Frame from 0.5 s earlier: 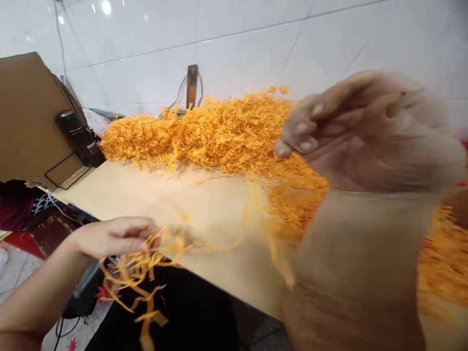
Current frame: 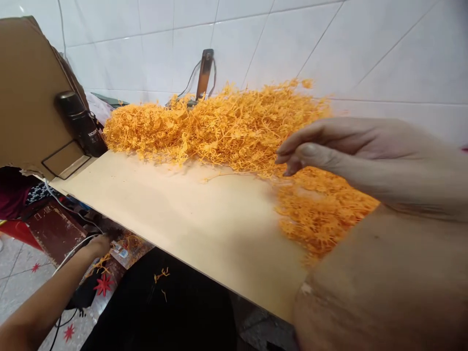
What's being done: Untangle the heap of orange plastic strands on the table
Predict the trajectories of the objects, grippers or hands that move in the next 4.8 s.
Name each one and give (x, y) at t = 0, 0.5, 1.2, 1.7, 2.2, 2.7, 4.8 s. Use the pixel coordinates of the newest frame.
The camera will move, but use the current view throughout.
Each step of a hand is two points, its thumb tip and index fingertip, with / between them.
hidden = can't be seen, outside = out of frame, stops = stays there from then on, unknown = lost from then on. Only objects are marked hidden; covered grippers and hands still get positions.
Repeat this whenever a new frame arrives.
tangled heap of orange plastic strands: (219, 129) (219, 129) (219, 129) (214, 121) (224, 121) (262, 119) (257, 124)
right hand: (291, 149)/(277, 157) (253, 159)/(252, 164) (271, 176)/(270, 181) (241, 118)/(261, 114) (241, 135)/(246, 125) (265, 150)/(263, 143) (221, 195)/(215, 198)

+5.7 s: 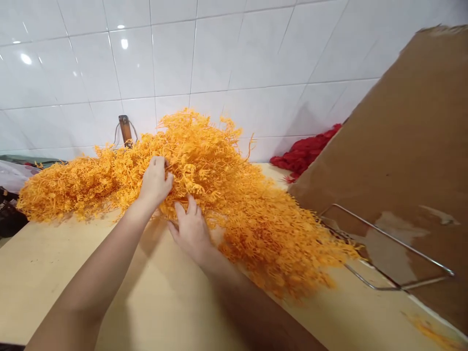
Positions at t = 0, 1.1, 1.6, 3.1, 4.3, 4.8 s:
tangled heap of orange plastic strands: (175, 166) (155, 169) (159, 159) (160, 168) (161, 165) (157, 165)
left hand: (165, 173)/(167, 168) (173, 207)/(163, 205) (189, 208)/(178, 182) unknown
right hand: (170, 221)/(175, 203) (169, 134)/(182, 110) (192, 130)/(193, 125) (208, 167)/(214, 161) (195, 171)/(205, 178) (178, 184)/(184, 176)

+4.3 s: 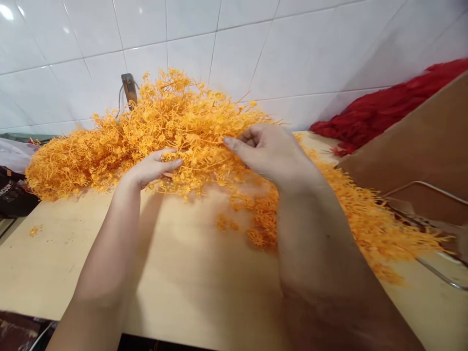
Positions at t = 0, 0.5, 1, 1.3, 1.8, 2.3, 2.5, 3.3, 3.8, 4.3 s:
tangled heap of orange plastic strands: (175, 135) (169, 136) (171, 131) (172, 130) (175, 131) (175, 134) (175, 132) (185, 133) (183, 132) (181, 131)
left hand: (184, 163)/(180, 157) (177, 179)/(175, 177) (184, 170)/(184, 175) (214, 181)/(210, 191) (211, 195)/(211, 201) (210, 199)/(206, 212) (214, 206)/(208, 214) (198, 189)/(189, 207) (237, 183)/(221, 212) (216, 166)/(204, 165)
right hand: (223, 141)/(236, 149) (196, 158)/(202, 149) (195, 153)/(202, 141) (210, 158)/(220, 164) (200, 185)/(205, 181) (217, 182)/(223, 180) (216, 185)/(221, 181) (206, 182)/(214, 181) unknown

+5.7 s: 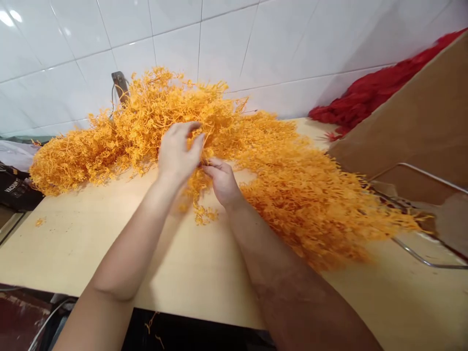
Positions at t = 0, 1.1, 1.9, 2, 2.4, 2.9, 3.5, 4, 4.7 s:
tangled heap of orange plastic strands: (168, 125) (161, 126) (160, 124) (160, 125) (164, 125) (167, 130) (162, 129) (160, 129) (157, 126)
left hand: (205, 140)/(206, 134) (185, 141)/(190, 144) (179, 158)/(174, 165) (187, 163)/(177, 168) (188, 149)/(183, 160) (141, 125)/(140, 144) (180, 156)/(171, 160) (174, 151)/(165, 157) (180, 149)/(178, 159)
right hand: (201, 168)/(202, 170) (178, 169)/(184, 162) (188, 170)/(188, 168) (190, 168)/(190, 167) (191, 167)/(191, 164) (221, 157)/(223, 169) (219, 155)/(228, 172) (212, 155)/(228, 139) (185, 161)/(196, 172)

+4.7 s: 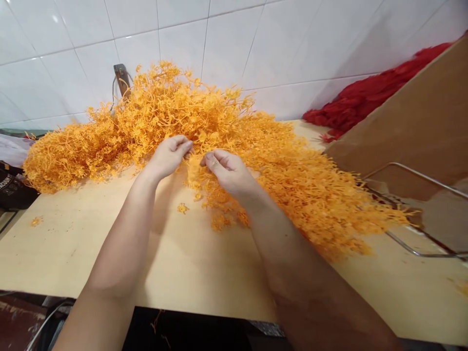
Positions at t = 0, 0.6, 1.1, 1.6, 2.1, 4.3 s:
left hand: (190, 144)/(187, 154) (208, 148)/(197, 159) (202, 140)/(199, 150) (162, 135)/(162, 139) (192, 149)/(185, 156) (251, 118)/(270, 120)
right hand: (200, 156)/(208, 168) (211, 151)/(216, 170) (200, 166)/(214, 174) (198, 167)/(213, 174) (193, 177)/(205, 183) (191, 166)/(195, 163)

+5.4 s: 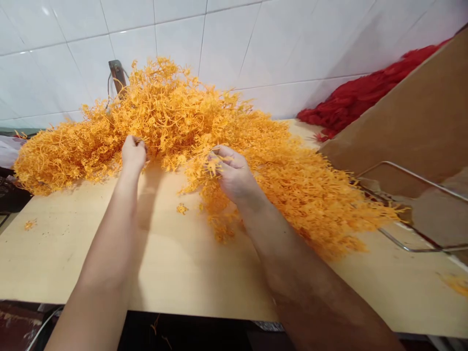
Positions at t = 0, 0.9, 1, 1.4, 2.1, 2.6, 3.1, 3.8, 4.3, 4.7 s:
right hand: (203, 154)/(206, 162) (208, 150)/(212, 155) (214, 147)/(218, 152) (211, 149)/(220, 145) (202, 157)/(211, 151) (195, 159)/(201, 157) (194, 158)/(201, 157) (212, 147)/(209, 162) (212, 141)/(225, 160) (221, 147)/(238, 163)

